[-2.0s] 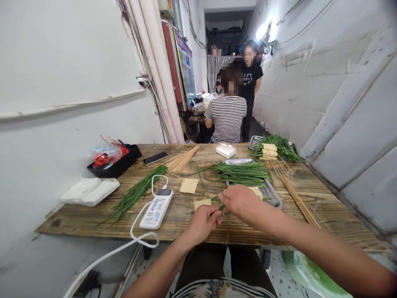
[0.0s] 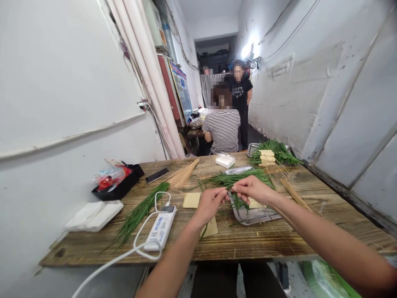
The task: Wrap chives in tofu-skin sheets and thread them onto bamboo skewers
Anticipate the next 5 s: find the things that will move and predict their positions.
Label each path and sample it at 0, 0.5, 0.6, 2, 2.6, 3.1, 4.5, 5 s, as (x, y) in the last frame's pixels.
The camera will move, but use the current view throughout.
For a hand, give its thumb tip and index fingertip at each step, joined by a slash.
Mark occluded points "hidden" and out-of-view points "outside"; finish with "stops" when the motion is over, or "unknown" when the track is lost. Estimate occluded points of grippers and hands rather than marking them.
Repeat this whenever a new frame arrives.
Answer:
small bunch of green chives: (228, 193) (226, 204) (226, 204) (226, 208) (221, 199) (220, 197) (204, 218) (206, 224)
pale yellow tofu-skin sheet: (210, 228) (210, 228) (210, 228) (210, 228) (210, 228) (210, 228) (210, 228) (199, 215)
left hand: (228, 191)/(230, 201) (230, 193)/(233, 203) (231, 194)/(234, 205) (228, 209)/(222, 219) (219, 194)/(225, 199) (219, 189)/(225, 198) (202, 219)/(205, 217) (203, 228)/(209, 227)
right hand: (231, 189)/(237, 196) (230, 187)/(231, 195) (230, 188)/(232, 195) (234, 205)/(239, 211) (228, 197)/(226, 202) (221, 203)/(215, 202) (206, 216)/(205, 220) (209, 223)/(205, 226)

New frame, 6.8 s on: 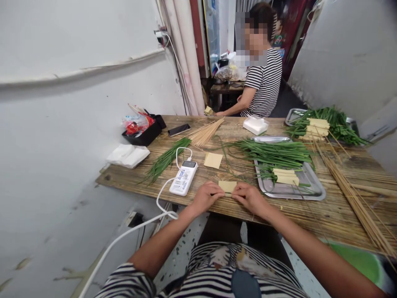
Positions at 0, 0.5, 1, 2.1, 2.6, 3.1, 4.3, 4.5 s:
right hand: (231, 197)/(231, 202) (231, 195)/(232, 198) (231, 196)/(233, 199) (230, 198)/(228, 198) (233, 193)/(225, 190) (232, 197)/(229, 196) (231, 193)/(235, 201) (231, 194)/(234, 200)

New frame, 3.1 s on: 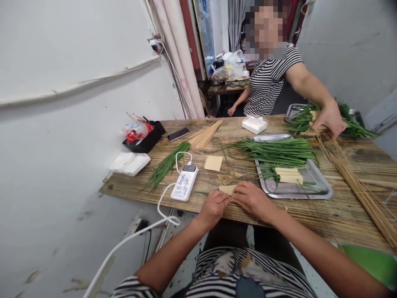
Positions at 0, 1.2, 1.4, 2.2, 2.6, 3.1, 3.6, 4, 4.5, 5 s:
left hand: (229, 203)/(234, 201) (228, 198)/(229, 200) (229, 197)/(229, 201) (222, 197)/(224, 196) (225, 202)/(230, 197) (226, 198)/(229, 197) stops
right hand: (234, 199)/(231, 199) (232, 196)/(237, 203) (233, 196)/(237, 203) (229, 198)/(232, 201) (229, 197)/(234, 202) (230, 197)/(231, 199) (229, 196)/(231, 199) (229, 196)/(232, 200) (229, 195)/(232, 197) (228, 191)/(234, 199)

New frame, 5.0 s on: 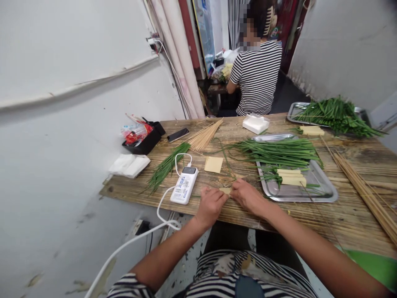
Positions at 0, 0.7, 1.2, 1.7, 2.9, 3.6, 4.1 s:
pale yellow tofu-skin sheet: (226, 191) (228, 191) (228, 191) (228, 189) (228, 186) (231, 185) (232, 186)
left hand: (227, 198)/(229, 197) (228, 197)/(230, 198) (226, 198)/(229, 194) (228, 196)/(230, 194) (228, 191)/(232, 190) stops
right hand: (228, 194)/(235, 201) (231, 199)/(232, 197) (230, 195)/(233, 198) (230, 193)/(234, 197) (231, 189)/(232, 192) (231, 187)/(231, 187) (318, 208)/(313, 199)

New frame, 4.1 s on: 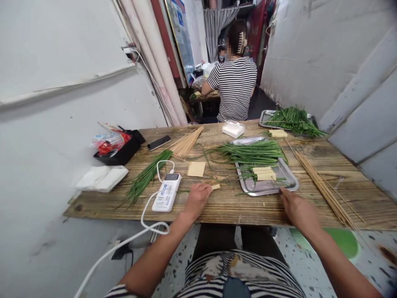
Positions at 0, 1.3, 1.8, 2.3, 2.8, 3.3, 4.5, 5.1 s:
skewer of tofu-skin chive rolls: (264, 174) (222, 201) (221, 200) (221, 200) (221, 199) (220, 197) (221, 193) (222, 192)
right hand: (286, 197)/(283, 190) (245, 226)/(235, 215) (244, 228)/(234, 215) (243, 227)/(235, 215) (243, 224)/(235, 215) (241, 222)/(233, 212) (242, 216)/(234, 206) (244, 219)/(232, 208)

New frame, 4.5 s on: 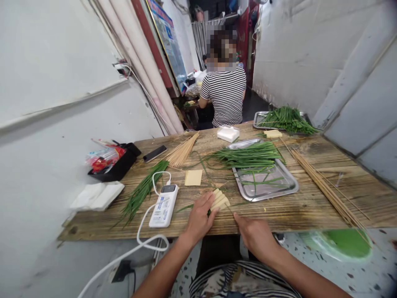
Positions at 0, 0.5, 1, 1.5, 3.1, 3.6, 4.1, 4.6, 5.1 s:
thin bamboo skewer: hidden hidden hidden hidden (259, 219) (258, 237) (244, 224) (241, 224) (240, 223)
left hand: (217, 209)/(218, 195) (217, 208)/(218, 194) (217, 209)/(219, 196) (223, 207)/(220, 194) (219, 206)/(217, 197) (219, 207)/(220, 202) stops
right hand: (244, 225)/(234, 215) (246, 227)/(233, 216) (245, 221)/(239, 213) (344, 196)/(346, 204) (326, 278)/(306, 253) (275, 256)/(273, 247) (270, 251)/(257, 234) (265, 249)/(251, 235) (265, 249)/(250, 234)

